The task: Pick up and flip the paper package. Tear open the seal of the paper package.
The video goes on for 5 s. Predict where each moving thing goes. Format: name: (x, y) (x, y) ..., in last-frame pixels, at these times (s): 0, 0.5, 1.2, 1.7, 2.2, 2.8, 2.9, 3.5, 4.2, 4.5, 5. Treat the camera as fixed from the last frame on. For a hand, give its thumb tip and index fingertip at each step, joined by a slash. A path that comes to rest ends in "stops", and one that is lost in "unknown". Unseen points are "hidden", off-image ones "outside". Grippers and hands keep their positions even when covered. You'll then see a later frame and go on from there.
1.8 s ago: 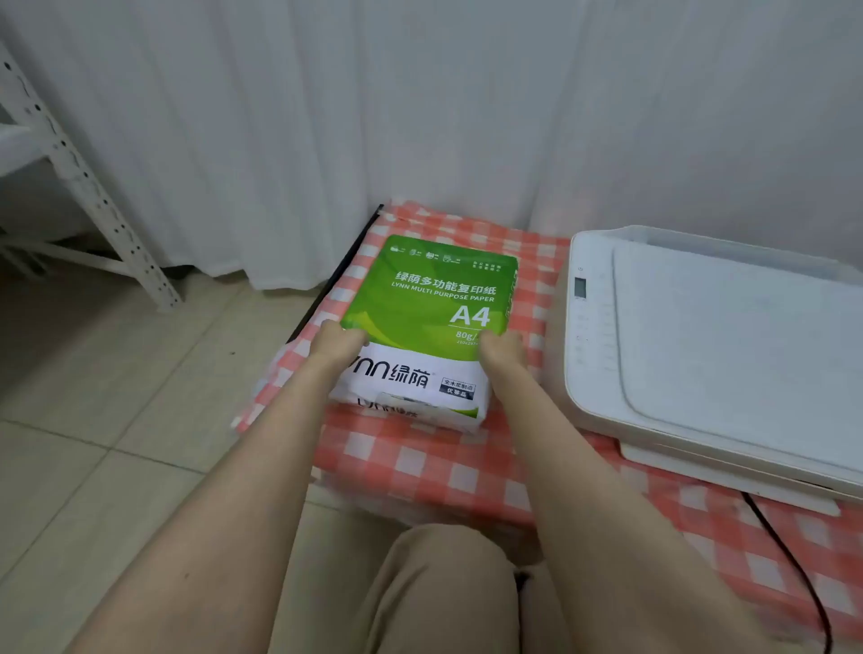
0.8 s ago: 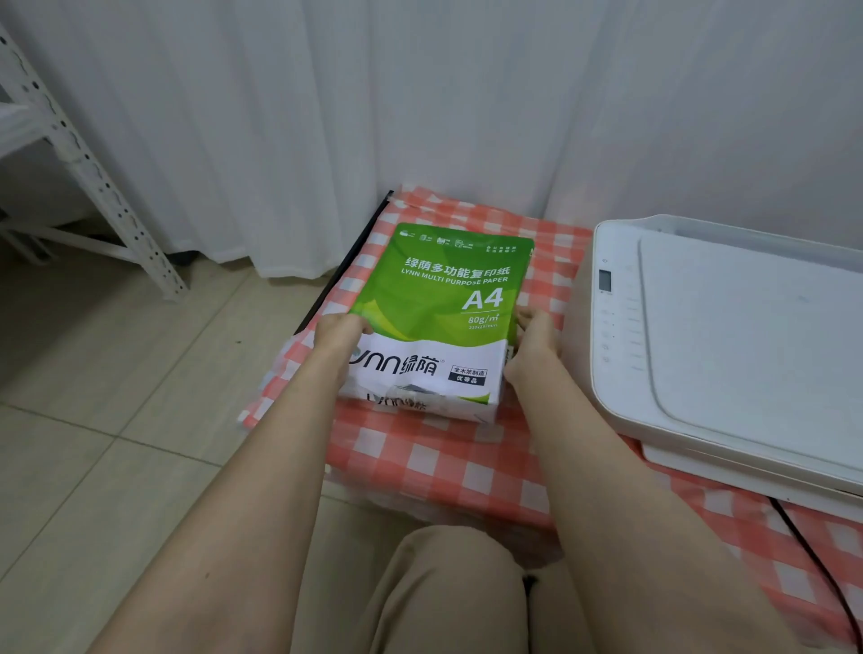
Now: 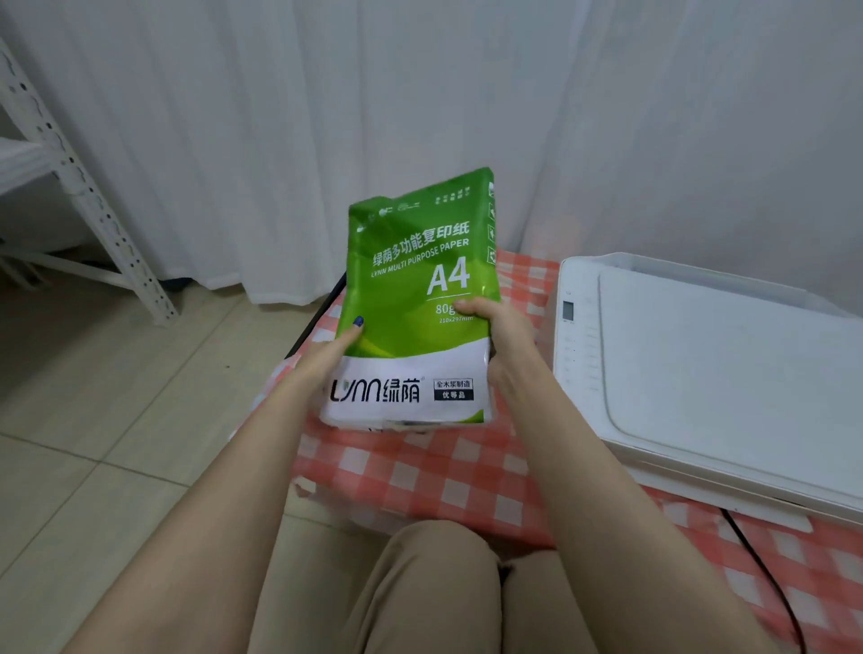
green and white A4 paper package: (418, 305) (409, 317) (453, 346) (462, 371) (458, 388) (446, 393) (437, 391) (444, 387) (436, 382) stops
left hand: (370, 310)/(367, 341) (355, 332)/(334, 321) (390, 359)/(369, 328) (324, 224)/(345, 239) (413, 169)/(402, 210) (479, 267)/(438, 252) (482, 273)/(454, 261) (440, 292)/(519, 247) (488, 290)/(461, 303) (526, 267)/(546, 320) (505, 271)/(538, 297)
right hand: (445, 313)/(452, 304) (481, 265)/(493, 251) (554, 298)/(577, 272) (534, 322)/(589, 294) (500, 335)/(548, 295) (535, 344)/(480, 344) (552, 336)/(506, 311) (544, 297)/(545, 227) (541, 229)/(533, 232) (545, 213)/(542, 247) (511, 257)/(502, 249)

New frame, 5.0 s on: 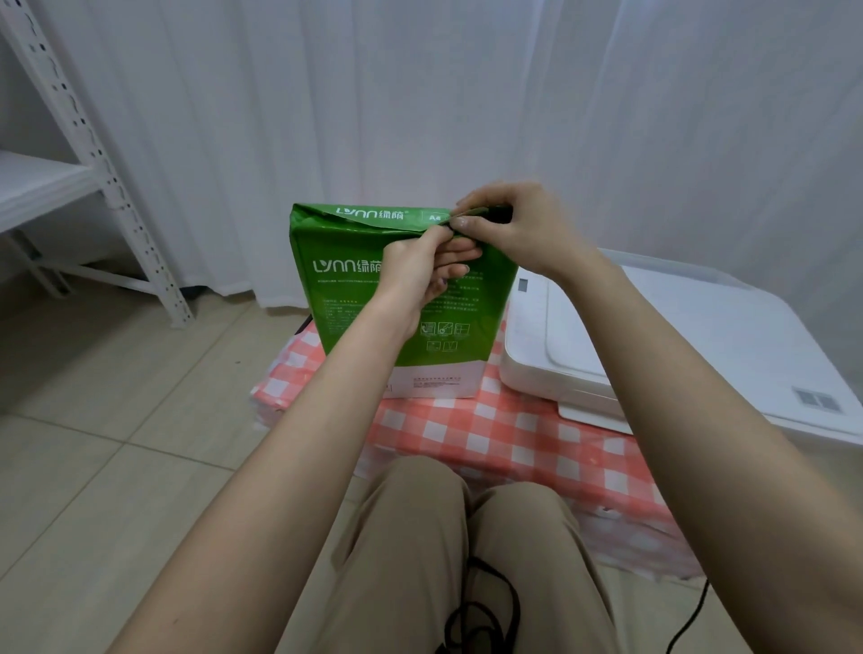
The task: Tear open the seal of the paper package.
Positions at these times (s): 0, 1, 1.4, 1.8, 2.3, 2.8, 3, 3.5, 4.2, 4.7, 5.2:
left hand: (452, 230)/(473, 245) (448, 242)/(470, 260) (450, 242)/(469, 262) (451, 240)/(475, 262) (433, 233)/(452, 247) (433, 238)/(452, 249) (434, 239)/(452, 251) (434, 239)/(448, 254) (433, 230)/(448, 250) (415, 213)/(443, 246) (414, 226)/(430, 246)
right hand: (454, 219)/(450, 216) (450, 190)/(449, 198) (450, 188)/(450, 201) (440, 207)/(454, 202) (431, 203)/(436, 207) (428, 197)/(440, 199) (430, 197)/(442, 194) (429, 190)/(443, 191) (425, 210)/(409, 198) (421, 196)/(417, 198) (417, 193)/(417, 196)

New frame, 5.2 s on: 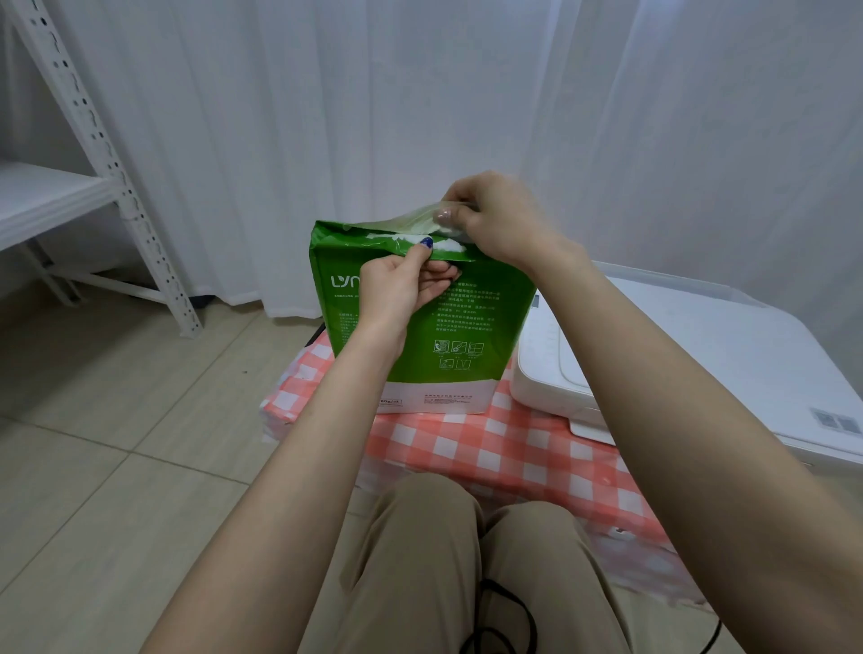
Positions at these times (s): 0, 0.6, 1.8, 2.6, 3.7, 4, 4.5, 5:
green and white A4 paper package: (423, 321) (422, 321) (419, 320) (424, 320) (427, 327) (427, 334) (440, 322) (470, 285)
left hand: (431, 244)/(447, 265) (428, 248)/(446, 266) (414, 248)/(440, 277) (415, 249)/(439, 282) (375, 218)/(389, 221) (351, 237)/(369, 213) (406, 271)/(387, 234) (474, 233)/(445, 200)
right hand: (434, 211)/(433, 215) (428, 203)/(412, 206) (409, 210)/(419, 216) (497, 211)/(467, 215) (513, 230)/(476, 230) (539, 225)/(481, 224) (546, 210)/(490, 202) (575, 169)/(524, 167)

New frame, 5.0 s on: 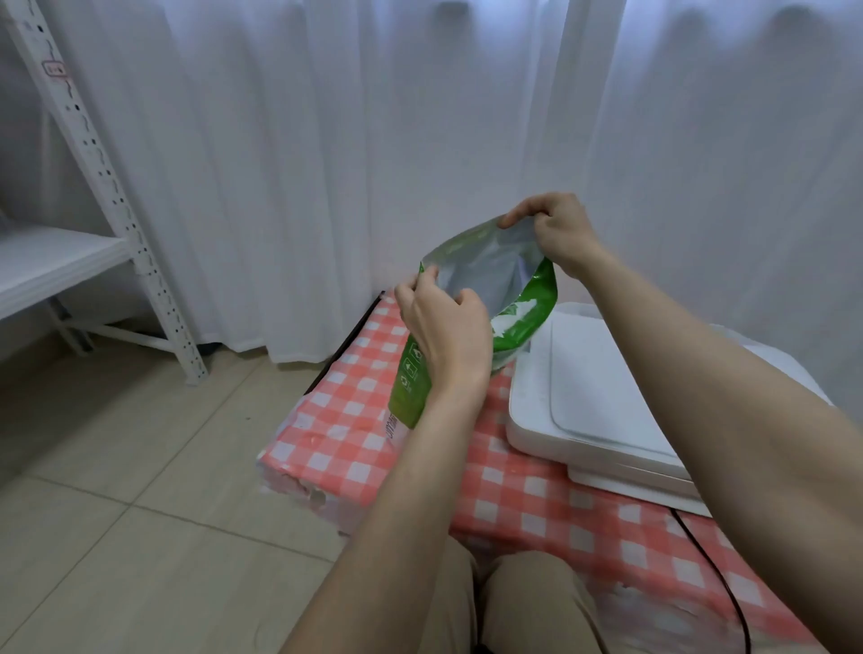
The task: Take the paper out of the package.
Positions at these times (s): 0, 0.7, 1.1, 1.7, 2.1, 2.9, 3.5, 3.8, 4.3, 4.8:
green and white A4 paper package: (456, 337) (480, 364) (488, 378) (520, 361) (516, 357) (509, 362) (508, 364) (504, 364) (497, 362) (497, 362)
left hand: (453, 292)/(427, 261) (550, 336)/(520, 314) (571, 359)/(549, 340) (522, 264)/(511, 259) (507, 269)/(505, 271) (533, 292)/(503, 294) (513, 302)/(509, 300) (502, 310)/(501, 295) (506, 301)/(484, 295) (503, 302)/(486, 294)
right hand: (550, 226)/(504, 225) (566, 275)/(568, 259) (557, 344)/(551, 336) (540, 283)/(547, 282) (570, 283)/(567, 283) (532, 286)/(539, 282) (531, 295)/(536, 271) (526, 297)/(530, 272) (516, 296)/(523, 272) (518, 299)/(523, 274)

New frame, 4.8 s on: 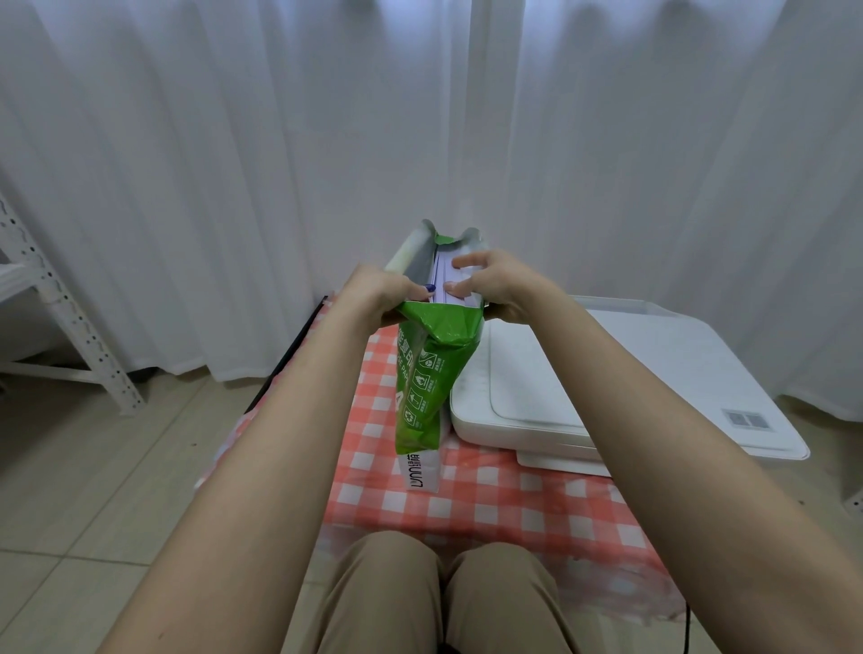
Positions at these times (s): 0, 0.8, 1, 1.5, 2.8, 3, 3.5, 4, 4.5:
thin stack of white paper sheets: hidden hidden hidden hidden (505, 151) (547, 57) outside (614, 172) (615, 334)
left hand: (429, 298)/(413, 292) (422, 291)/(413, 277) (425, 286)/(408, 278) (432, 286)/(421, 290) (426, 274)/(431, 287) (423, 275)/(423, 285) (412, 265)/(417, 279) (425, 257)/(425, 275) (441, 270)/(439, 282)
right hand: (444, 294)/(449, 268) (429, 270)/(432, 268) (422, 281)/(436, 278) (424, 275)/(435, 261) (519, 78)/(551, 88) outside outside (683, 108)/(678, 116) (719, 267)/(718, 275)

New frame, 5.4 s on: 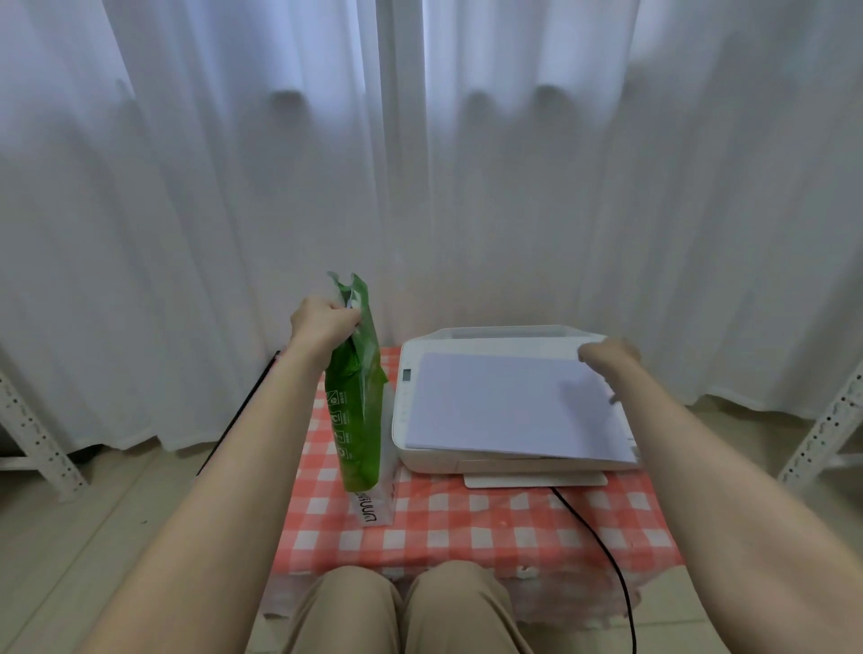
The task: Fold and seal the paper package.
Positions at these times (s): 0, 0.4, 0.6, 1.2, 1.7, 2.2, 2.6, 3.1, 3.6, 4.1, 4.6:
green and white A4 paper package: (360, 405) (345, 400) (336, 403) (296, 429) (296, 421) (293, 423) (294, 422) stops
thin stack of white paper sheets: (516, 405) (499, 412) stops
left hand: (355, 321)/(349, 326) (325, 316)/(324, 319) (326, 317)/(322, 318) (255, 340)/(259, 343) (242, 329)/(247, 322) (204, 363)/(191, 351) (207, 367)/(210, 363) (207, 359)/(189, 360) (240, 351)/(212, 344) (239, 360)/(216, 345) (231, 359)/(226, 355)
right hand: (589, 356)/(598, 357) (412, 317)/(412, 294) (386, 328)/(389, 293) (350, 349)/(361, 313) (354, 353)/(374, 321) (354, 358)/(361, 339) (354, 354)/(357, 339) (346, 320)/(358, 336) (331, 325)/(351, 320) (334, 336)/(347, 324) (338, 336)/(335, 324)

